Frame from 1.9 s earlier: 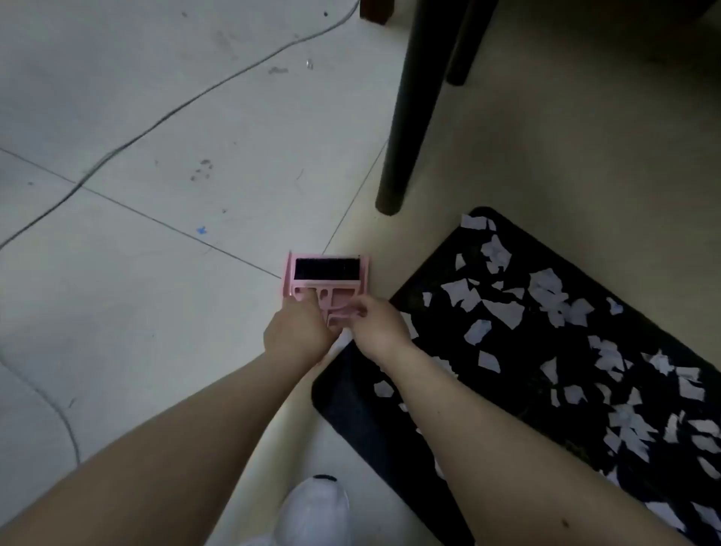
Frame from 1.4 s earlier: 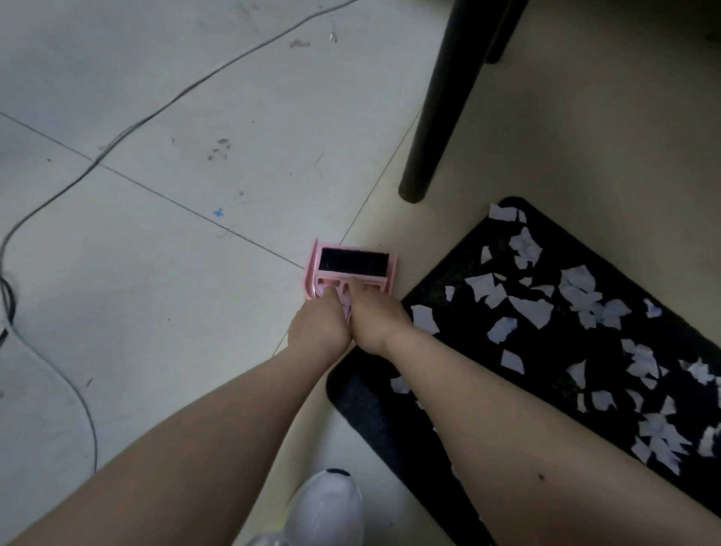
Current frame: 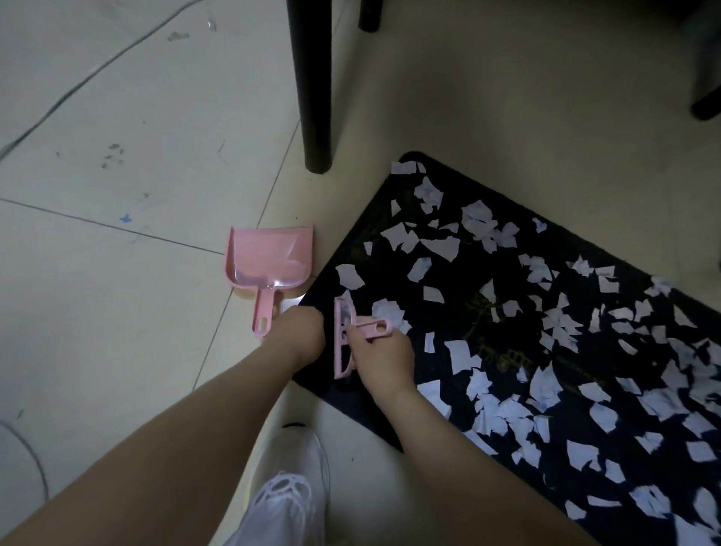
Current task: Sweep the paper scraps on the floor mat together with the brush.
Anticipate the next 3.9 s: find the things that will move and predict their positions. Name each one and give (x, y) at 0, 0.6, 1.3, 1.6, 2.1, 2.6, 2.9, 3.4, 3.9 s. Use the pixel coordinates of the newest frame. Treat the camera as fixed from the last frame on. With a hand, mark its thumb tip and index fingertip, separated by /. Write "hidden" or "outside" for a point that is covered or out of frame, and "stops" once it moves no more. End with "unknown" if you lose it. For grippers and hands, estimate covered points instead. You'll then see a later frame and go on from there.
small pink hand brush: (351, 333) (375, 318) (430, 356) (425, 362) (451, 370) (489, 380) (466, 464) (506, 388) (546, 355)
white paper scraps: (541, 349) (542, 345) (566, 363) (568, 358) (568, 361) (578, 360) (560, 363) (573, 352) (562, 339)
left hand: (308, 322)/(309, 329) (328, 320)/(328, 319) (354, 351)/(357, 346) (366, 353)/(370, 346) (375, 363)/(380, 349) (395, 370)/(399, 356) (405, 374)/(415, 364) (413, 379)/(424, 368) (406, 369)/(419, 359)
right hand: (355, 326)/(349, 343) (376, 307)/(378, 325) (438, 344)/(438, 362) (430, 355)/(428, 361) (459, 365)/(457, 365) (498, 377)/(494, 377) (478, 457)/(470, 454) (511, 385)/(507, 382) (558, 347)/(554, 353)

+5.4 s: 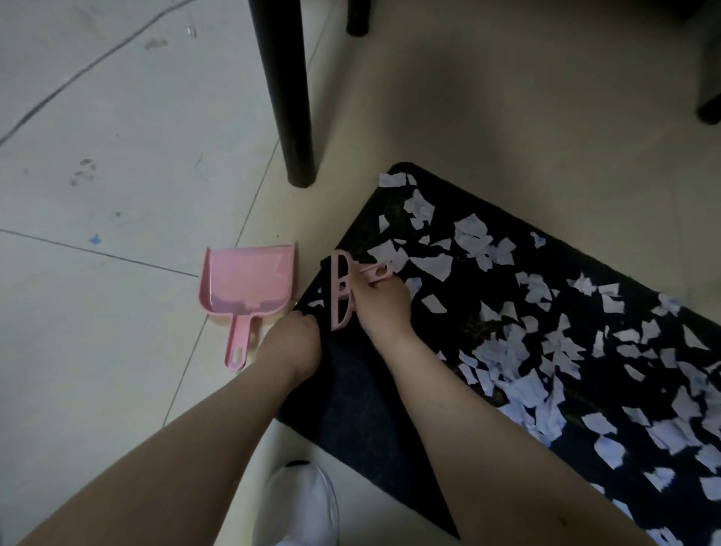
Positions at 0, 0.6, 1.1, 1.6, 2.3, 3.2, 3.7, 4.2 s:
small pink hand brush: (348, 286) (376, 285) (421, 297) (443, 319) (444, 320) (427, 268) (469, 279) (450, 266)
white paper scraps: (539, 355) (543, 349) (562, 352) (559, 365) (578, 371) (577, 362) (574, 343) (576, 346)
left hand: (306, 330)/(307, 326) (321, 322)/(322, 313) (324, 314)/(325, 305) (307, 311)/(307, 299) (348, 313)/(352, 298) (359, 296)/(359, 285) (358, 281)/(355, 281) (368, 280)/(367, 276)
right hand: (355, 264)/(345, 287) (386, 259)/(375, 280) (440, 271)/(425, 294) (461, 299)/(443, 322) (457, 302)/(450, 296) (443, 247)/(435, 242) (503, 266)/(481, 278) (479, 249)/(459, 260)

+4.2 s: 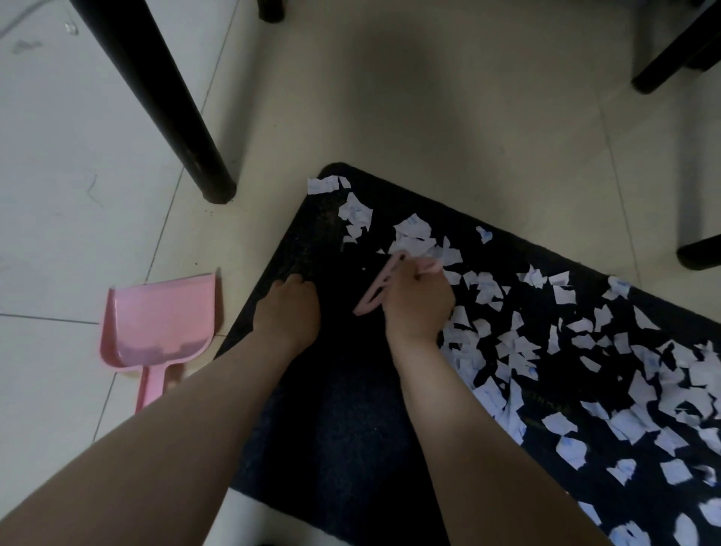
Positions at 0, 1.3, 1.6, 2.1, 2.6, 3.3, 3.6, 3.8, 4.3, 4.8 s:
small pink hand brush: (386, 281) (334, 189) (365, 182) (362, 200) (343, 187) (360, 218) (370, 191) (353, 204) (414, 225) (423, 290)
white paper scraps: (524, 360) (446, 338) (453, 327) (450, 330) (443, 337) (453, 344) (456, 344) (446, 355) (469, 363) (471, 368)
left hand: (302, 304)/(303, 298) (318, 281)/(314, 273) (319, 286)/(315, 279) (318, 290)/(318, 279) (318, 291)/(319, 279) (316, 297)/(317, 279) (323, 309)/(322, 286) (331, 319)/(330, 293) (337, 326)/(342, 297) (344, 333)/(349, 300)
right hand: (415, 260)/(395, 274) (343, 193)/(342, 193) (371, 183)/(366, 180) (369, 196)/(364, 198) (351, 183)/(349, 185) (366, 216)/(362, 217) (379, 186)/(370, 187) (363, 199)/(356, 199) (424, 225)/(412, 224) (435, 286)/(425, 287)

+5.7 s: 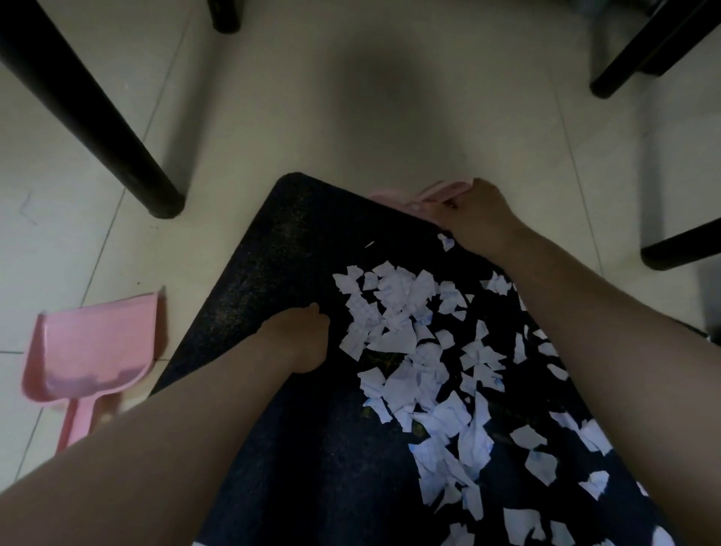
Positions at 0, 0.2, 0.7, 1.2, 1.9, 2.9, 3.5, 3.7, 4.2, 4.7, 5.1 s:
small pink hand brush: (419, 204) (386, 235) (395, 219) (413, 250) (421, 204) (425, 214) (412, 239) (379, 258) (385, 262) (386, 326) (381, 321)
white paper scraps: (428, 377) (422, 377) (422, 380) (425, 373) (420, 369) (431, 370) (426, 381) (420, 388) (427, 398) (490, 399) (489, 396)
left hand: (320, 338)/(325, 306) (319, 342)/(325, 307) (317, 340)/(325, 304) (321, 315)/(319, 314) (332, 288)/(332, 265) (325, 304)/(331, 271) (319, 329)/(321, 299) (308, 347)/(312, 316) (307, 368)/(317, 328) (279, 379)/(300, 342) (301, 381)/(321, 339)
right hand: (418, 198)/(425, 212) (391, 236)/(391, 240) (405, 221)/(395, 220) (421, 245)/(417, 252) (433, 202)/(442, 217) (435, 213)/(424, 216) (418, 239)/(407, 240) (387, 260)/(379, 259) (390, 259)/(394, 280) (394, 318)/(391, 353) (393, 313)/(387, 352)

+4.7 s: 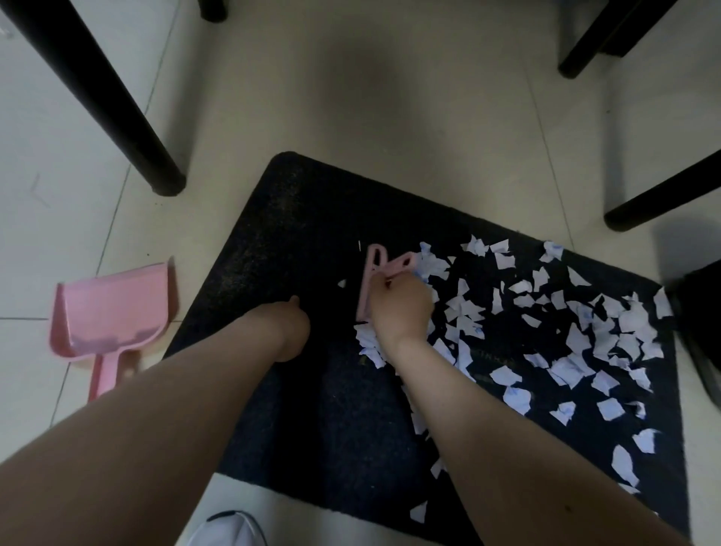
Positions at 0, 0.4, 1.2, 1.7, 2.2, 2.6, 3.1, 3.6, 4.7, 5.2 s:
small pink hand brush: (376, 277) (372, 270) (382, 327) (410, 335) (431, 289) (407, 253) (438, 349) (465, 395) (485, 429) (525, 406)
white paper scraps: (467, 332) (465, 326) (475, 339) (491, 343) (516, 356) (491, 322) (503, 330) (501, 337) (506, 344) (500, 338)
left hand: (283, 333)/(300, 304) (303, 335)/(318, 300) (313, 337)/(326, 309) (315, 344)/(322, 332) (329, 326)/(329, 323) (327, 321)/(327, 318) (346, 356)/(349, 347) (358, 417)/(387, 396) (363, 434)/(394, 419) (367, 431)/(397, 412)
right hand: (383, 272)/(381, 298) (382, 264)/(377, 294) (389, 321)/(384, 350) (419, 336)/(409, 358) (444, 284)/(437, 312) (420, 241)/(407, 257) (448, 348)/(438, 362) (476, 394)/(471, 409) (500, 428)/(492, 435) (538, 397)/(527, 400)

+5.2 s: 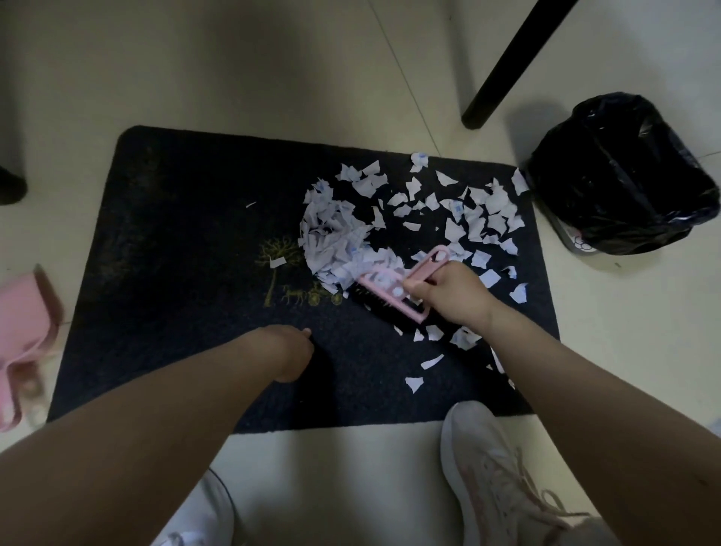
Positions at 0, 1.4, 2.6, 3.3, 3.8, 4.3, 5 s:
small pink hand brush: (399, 290) (410, 330) (333, 142) (320, 171) (264, 162) (257, 160) (262, 183)
white paper scraps: (366, 242) (366, 247) (355, 253) (359, 250) (349, 246) (345, 244) (341, 257)
left hand: (280, 357)/(311, 336) (292, 345)/(302, 338) (283, 251)/(288, 237) (288, 245)/(285, 225) (238, 248)/(237, 245) (230, 253)/(232, 251) (226, 261)/(231, 264)
right hand: (405, 280)/(402, 286) (412, 322)/(412, 328) (341, 140)/(340, 143) (329, 168)/(323, 173) (274, 160)/(267, 157) (260, 155)/(258, 155) (272, 171)/(273, 190)

